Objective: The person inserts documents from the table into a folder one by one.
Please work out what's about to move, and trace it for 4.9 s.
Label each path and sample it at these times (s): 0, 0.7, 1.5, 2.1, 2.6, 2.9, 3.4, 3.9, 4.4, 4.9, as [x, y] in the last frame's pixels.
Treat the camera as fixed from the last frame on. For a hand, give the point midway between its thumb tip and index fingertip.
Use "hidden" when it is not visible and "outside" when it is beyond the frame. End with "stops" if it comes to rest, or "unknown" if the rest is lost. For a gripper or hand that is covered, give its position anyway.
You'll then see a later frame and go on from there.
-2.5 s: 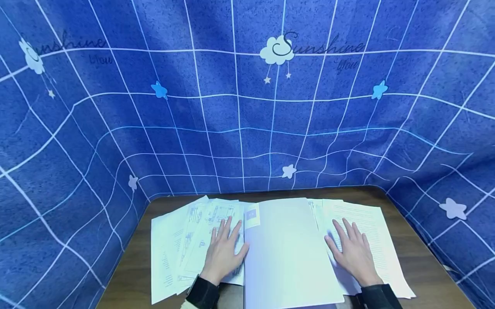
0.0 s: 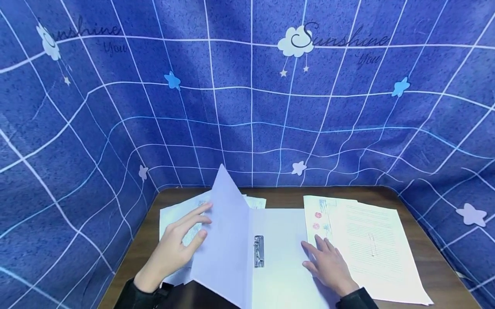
left hand: [205, 227] [196, 249] [208, 260] [231, 252] [252, 255] [253, 257] [257, 248] [256, 249] [257, 249] [260, 251]

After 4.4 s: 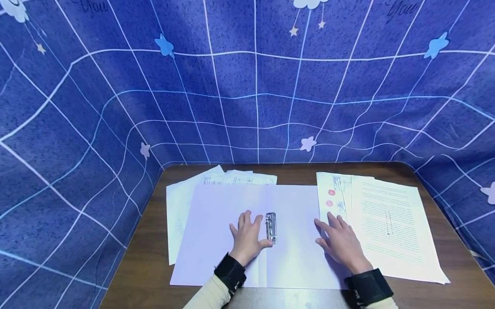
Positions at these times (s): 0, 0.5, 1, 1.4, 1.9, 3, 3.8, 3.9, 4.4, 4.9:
left hand: [263, 229] [266, 232] [265, 234] [262, 226] [260, 210] [264, 202] [259, 204] [257, 208] [257, 240] [260, 246]

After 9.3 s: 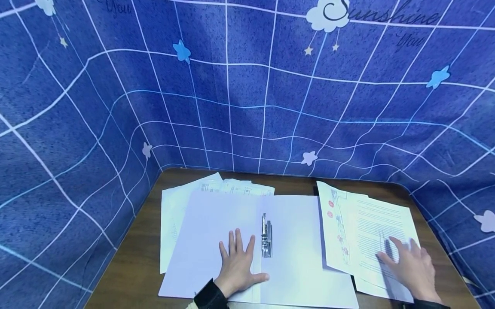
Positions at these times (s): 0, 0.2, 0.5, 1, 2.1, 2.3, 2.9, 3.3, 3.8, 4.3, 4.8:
printed sheet with red diagram: [387, 246] [387, 246] [388, 247] [398, 249] [407, 249] [407, 249] [406, 249] [405, 248] [403, 249] stops
sheet with red stamps: [339, 229] [339, 229] [338, 229] [344, 232] [354, 234] stops
right hand: [375, 243] [352, 240] [337, 242] [344, 247] [357, 249] [359, 249] [377, 253] [385, 250] [372, 254] [389, 251] [416, 265]

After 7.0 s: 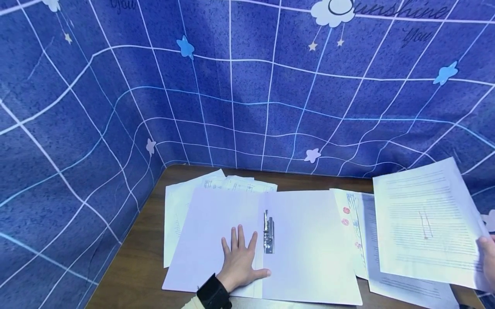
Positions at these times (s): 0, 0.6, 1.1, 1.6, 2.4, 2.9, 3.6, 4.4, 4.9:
printed sheet with red diagram: [425, 225] [403, 218] [358, 222] [324, 230] [309, 239] [308, 240] stops
right hand: [477, 239] [454, 228] [397, 228] [357, 232] [338, 242] [338, 245] [337, 248] [336, 253] [332, 258]

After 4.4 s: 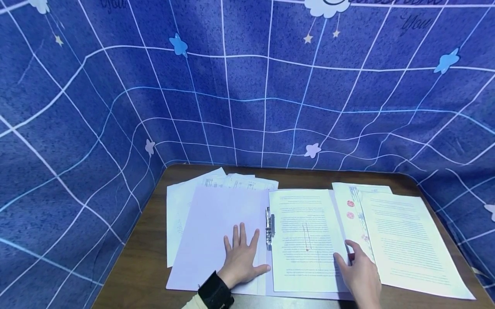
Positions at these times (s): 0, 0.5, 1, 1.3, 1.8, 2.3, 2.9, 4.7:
right hand: [338, 249] [334, 254] [333, 256] [333, 253] [337, 250] [338, 249] [360, 236] [463, 253]

